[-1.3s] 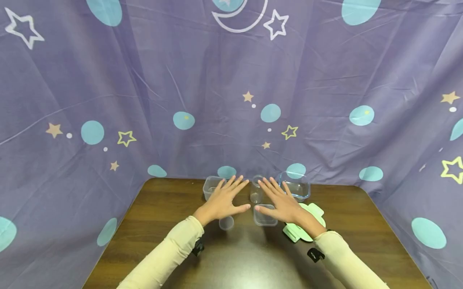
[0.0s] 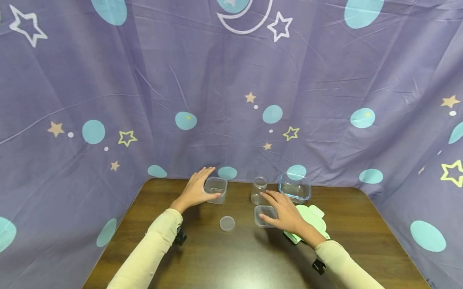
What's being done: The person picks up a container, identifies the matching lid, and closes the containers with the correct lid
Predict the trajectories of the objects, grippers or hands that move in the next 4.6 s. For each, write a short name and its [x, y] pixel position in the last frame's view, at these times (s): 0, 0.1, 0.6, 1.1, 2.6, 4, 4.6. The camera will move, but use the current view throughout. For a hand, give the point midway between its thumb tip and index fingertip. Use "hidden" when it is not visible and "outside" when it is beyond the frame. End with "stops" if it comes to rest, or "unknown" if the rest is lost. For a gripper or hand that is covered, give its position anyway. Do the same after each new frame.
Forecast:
left hand: [212, 181] [211, 182] [209, 185] [210, 185] [209, 188] [206, 190] [207, 192]
right hand: [255, 204] [256, 207] [256, 213] [255, 214] [254, 218] [253, 218] [257, 219]

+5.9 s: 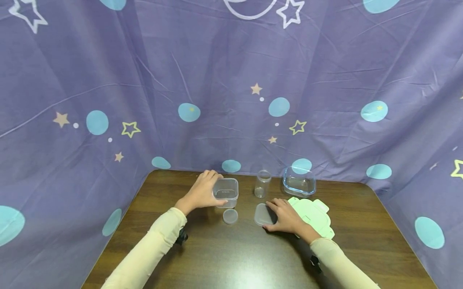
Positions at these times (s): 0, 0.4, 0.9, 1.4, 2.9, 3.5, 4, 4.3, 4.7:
clear square plastic container: [225, 193] [236, 206] [243, 220] [244, 226] [248, 230] stops
left hand: [219, 190] [230, 204] [238, 216] [238, 223] [243, 227] stops

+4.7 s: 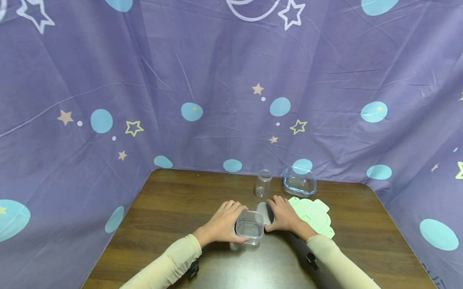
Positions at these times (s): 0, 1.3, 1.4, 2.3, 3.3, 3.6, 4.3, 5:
translucent square plastic lid: [266, 214] [269, 210] [268, 209] [271, 202] [262, 212] [258, 216] [254, 219] [251, 221]
right hand: [261, 215] [264, 210] [264, 210] [265, 203] [254, 212] [251, 216] [247, 219] [244, 220]

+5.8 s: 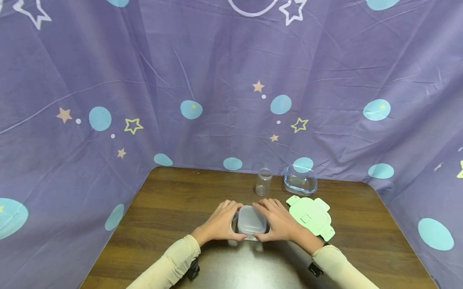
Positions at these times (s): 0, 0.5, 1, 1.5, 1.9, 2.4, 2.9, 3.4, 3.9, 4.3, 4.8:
left hand: [240, 222] [240, 222] [240, 222] [239, 222] [239, 222] [239, 220] [240, 220] [241, 218] [241, 218] [242, 217] [241, 204]
right hand: [248, 219] [248, 219] [249, 220] [249, 219] [249, 219] [248, 218] [248, 217] [248, 217] [248, 217] [248, 216] [249, 209]

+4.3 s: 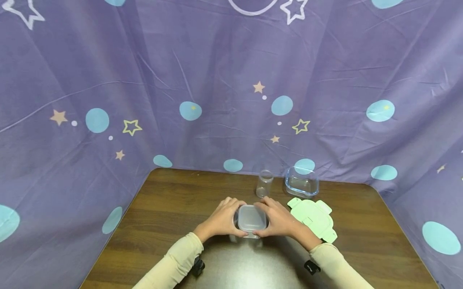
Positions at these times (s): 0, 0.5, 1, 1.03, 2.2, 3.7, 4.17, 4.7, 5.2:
left hand: [242, 220] [241, 206] [235, 206] [234, 207] [239, 220] stops
right hand: [248, 219] [249, 212] [253, 211] [254, 212] [250, 216] [237, 218] [236, 219] [237, 214] [238, 214]

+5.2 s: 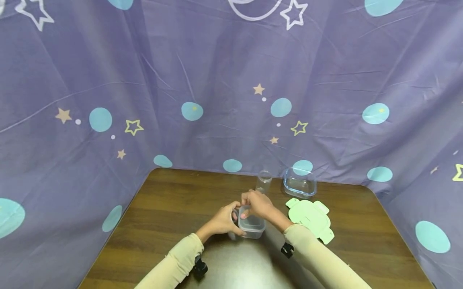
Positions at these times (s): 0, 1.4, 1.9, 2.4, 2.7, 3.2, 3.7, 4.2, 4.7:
right hand: [237, 213] [255, 210] [249, 218] stops

